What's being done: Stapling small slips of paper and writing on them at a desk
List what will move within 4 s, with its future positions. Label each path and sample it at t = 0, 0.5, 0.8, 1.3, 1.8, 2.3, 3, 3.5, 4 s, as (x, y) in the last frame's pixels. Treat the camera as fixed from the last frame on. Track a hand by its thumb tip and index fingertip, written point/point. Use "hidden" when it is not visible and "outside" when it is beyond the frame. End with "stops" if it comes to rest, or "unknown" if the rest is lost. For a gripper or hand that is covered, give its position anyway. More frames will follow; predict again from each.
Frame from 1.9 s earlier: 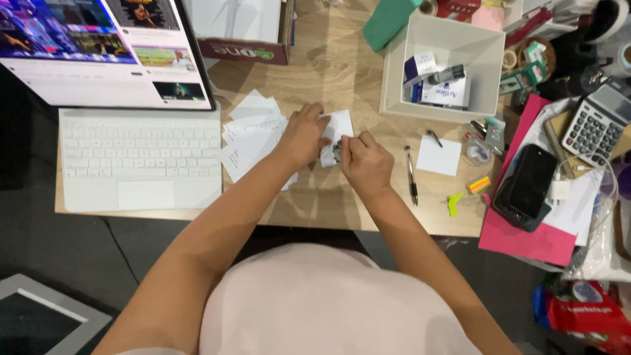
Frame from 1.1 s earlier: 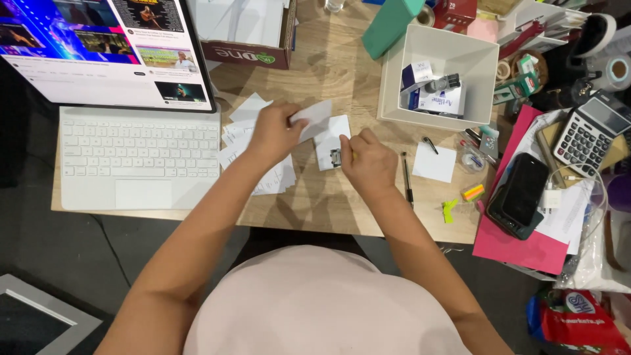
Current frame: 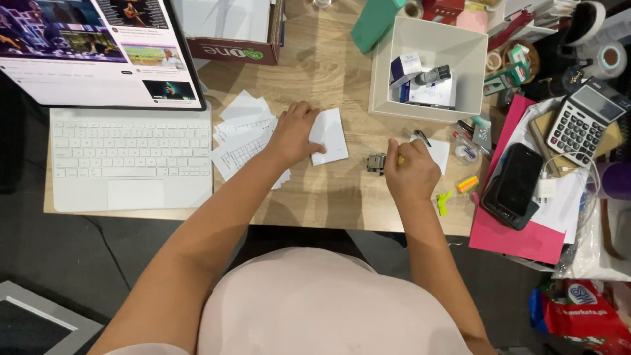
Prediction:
metal numbering stamp with yellow knob: (383, 163) (352, 156) (328, 152) (364, 161) (388, 163) (388, 162) (330, 150) (336, 150) (385, 159)
white paper slip: (329, 136) (317, 119) (255, 151) (239, 155) (239, 155) (239, 155) hidden hidden hidden
white paper slip: hidden hidden (327, 136) (327, 136) (327, 136) (327, 136) (252, 155) (240, 152) (240, 152)
left hand: (325, 150)/(318, 112) (306, 119)/(309, 110) (251, 172)/(257, 164) (321, 165)/(313, 114) (324, 157)/(319, 113) (323, 157)/(319, 116) (243, 173)/(252, 167) (319, 149)/(307, 109) (320, 149)/(317, 117)
right hand: (392, 141)/(395, 159) (356, 136)/(362, 151) (330, 133)/(338, 147) (372, 139)/(378, 155) (398, 143)/(401, 159) (396, 147)/(402, 158) (330, 132)/(340, 145) (341, 132)/(350, 145) (396, 140)/(399, 156)

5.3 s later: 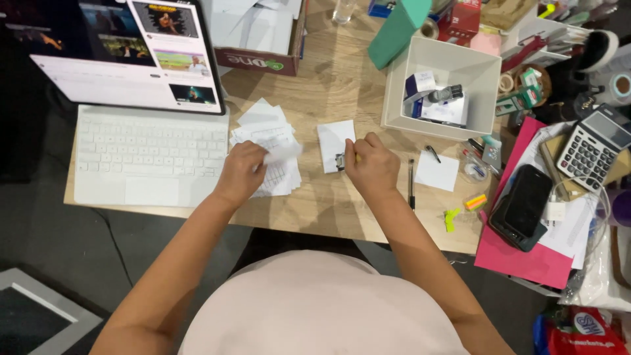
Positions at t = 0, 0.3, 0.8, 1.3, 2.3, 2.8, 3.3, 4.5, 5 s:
metal numbering stamp with yellow knob: (344, 160) (345, 161) (395, 171) (365, 166) (397, 167) (386, 169) (342, 157) (380, 162) (343, 153)
white paper slip: (280, 151) (263, 168) (253, 158) (253, 158) hidden hidden hidden hidden hidden
white paper slip: (335, 142) (335, 142) (335, 142) (335, 140) (256, 161) (256, 161) hidden hidden hidden
white paper slip: hidden hidden hidden hidden (342, 145) (342, 138) (265, 159) (256, 158) hidden
white paper slip: hidden hidden hidden hidden hidden hidden (334, 139) (341, 136) (256, 166)
left hand: (263, 162)/(271, 161) (255, 180)/(260, 173) (336, 159)/(325, 121) (324, 128)/(324, 124) (338, 161)/(330, 120) (326, 140)/(333, 127) (251, 184)/(261, 179) (328, 132)/(331, 125) (261, 191)/(261, 179)
right hand: (349, 143)/(356, 157) (350, 142)/(358, 156) (410, 151)/(412, 168) (372, 147)/(377, 162) (412, 147)/(413, 164) (397, 150)/(400, 166) (349, 147)/(351, 162) (390, 141)/(394, 158) (350, 137)/(355, 154)

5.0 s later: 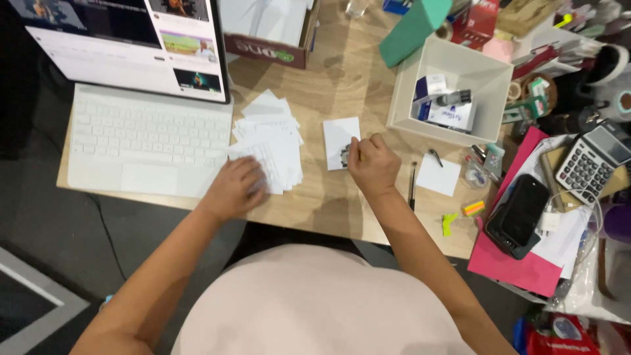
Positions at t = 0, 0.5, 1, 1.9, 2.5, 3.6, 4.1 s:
metal numbering stamp with yellow knob: (348, 155) (397, 171) (396, 170) (391, 165) (408, 171) (348, 157) (392, 165)
white paper slip: (340, 139) (340, 139) (349, 141) (256, 158) (256, 158) hidden hidden
white paper slip: hidden hidden hidden (347, 144) (347, 144) (271, 163) (258, 155)
left hand: (263, 188)/(263, 176) (347, 165)/(339, 115) (333, 136)/(341, 125) (335, 184)/(338, 125) (339, 157)/(339, 120) (247, 181)/(268, 170) (341, 165)/(338, 118)
right hand: (356, 139)/(360, 157) (412, 153)/(414, 169) (409, 151)/(411, 166) (402, 145)/(406, 160) (425, 154)/(424, 169) (357, 143)/(361, 159) (406, 149)/(407, 163)

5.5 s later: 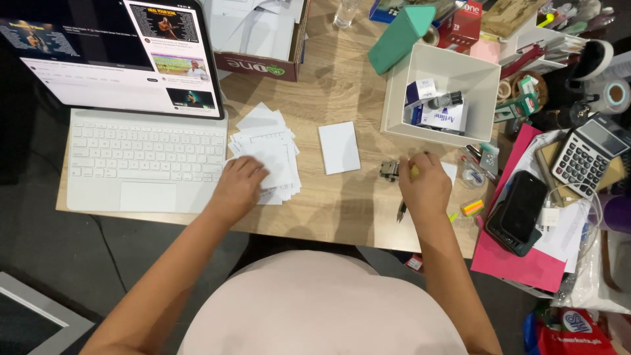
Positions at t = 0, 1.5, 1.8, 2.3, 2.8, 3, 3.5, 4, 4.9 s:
metal numbering stamp with yellow knob: (395, 171) (417, 159) (417, 159) (417, 159) (417, 159) (417, 159) (417, 159) (417, 159) (344, 163)
white paper slip: (267, 161) (254, 166) (254, 166) (254, 166) (254, 166) (254, 166) (254, 166) (254, 166) hidden
white paper slip: (339, 148) (344, 148) (340, 147) (340, 148) (341, 148) (344, 148) (341, 147) (330, 154) (257, 164)
left hand: (255, 183)/(266, 175) (331, 154)/(331, 131) (331, 154)/(330, 129) (332, 154)/(330, 125) (331, 155)/(332, 135) (332, 153)/(335, 123) (330, 153)/(337, 129) (315, 157)/(325, 148) (328, 159)/(329, 125)
right hand: (403, 162)/(410, 167) (373, 156)/(369, 143) (351, 147)/(359, 133) (351, 146)/(355, 145) (360, 147)/(360, 138) (378, 152)/(376, 136) (354, 155)/(359, 139) (417, 155)/(420, 150) (348, 150)/(353, 163)

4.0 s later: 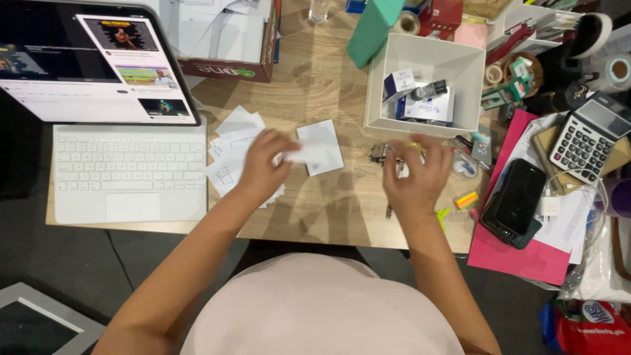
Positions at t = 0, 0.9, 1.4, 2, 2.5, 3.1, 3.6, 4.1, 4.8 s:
metal numbering stamp with yellow knob: (390, 154) (320, 163) (334, 164) (376, 156) (394, 154) (394, 154) (394, 154) (394, 154) (332, 162)
white paper slip: (309, 154) (239, 168) (239, 168) (239, 168) (239, 168) (239, 168) (239, 168) (239, 168) hidden
white paper slip: (319, 138) (319, 138) (319, 138) (327, 154) (322, 150) (319, 149) (320, 150) (323, 154) (232, 167)
left hand: (291, 159)/(299, 149) (308, 159)/(306, 124) (303, 159)/(308, 129) (310, 147)/(332, 123) (304, 153)/(326, 125) (307, 158)/(319, 124) (305, 160)/(317, 129) (308, 153)/(316, 133) (303, 159)/(299, 129)
right hand: (392, 150)/(394, 146) (322, 149)/(329, 162) (337, 146)/(349, 154) (379, 145)/(383, 140) (331, 148)/(338, 134) (330, 144)/(334, 144) (334, 148)/(336, 133) (348, 163)/(346, 142) (334, 144)/(346, 153)

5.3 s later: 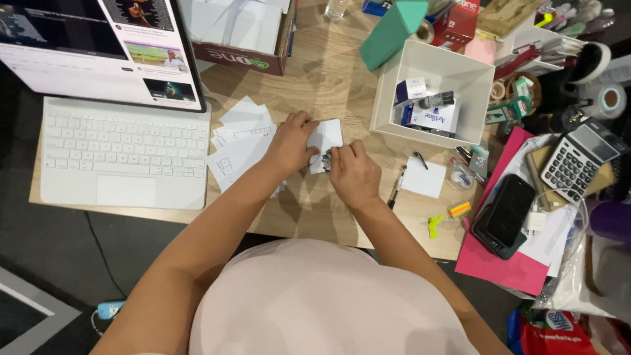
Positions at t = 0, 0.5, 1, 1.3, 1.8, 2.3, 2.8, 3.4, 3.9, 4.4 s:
metal numbering stamp with yellow knob: (330, 160) (389, 153) (346, 166) (326, 163) (364, 163) (381, 168) (337, 164) (369, 160) (383, 164) (345, 162)
white paper slip: (326, 140) (326, 140) (323, 154) (266, 144) (230, 168) (230, 168) (230, 168) hidden hidden hidden
white paper slip: hidden hidden hidden (324, 147) (324, 147) (324, 147) (307, 137) (233, 166) stops
white paper slip: hidden hidden hidden hidden hidden hidden (326, 150) (326, 150) (326, 150) (319, 136)
left hand: (316, 149)/(316, 124) (318, 140)/(347, 124) (314, 137)/(326, 116) (263, 156)/(273, 154) (310, 171)/(307, 132) (320, 161)/(319, 125) (302, 126)/(300, 126) (318, 182)/(307, 136) (323, 159)/(320, 125) (305, 129)/(308, 125)
right hand: (335, 149)/(341, 161) (399, 134)/(405, 148) (350, 148)/(360, 161) (329, 147)/(338, 159) (374, 144)/(380, 157) (392, 148)/(397, 163) (339, 146)/(347, 158) (376, 141)/(382, 154) (394, 144)/(398, 157) (349, 145)/(358, 157)

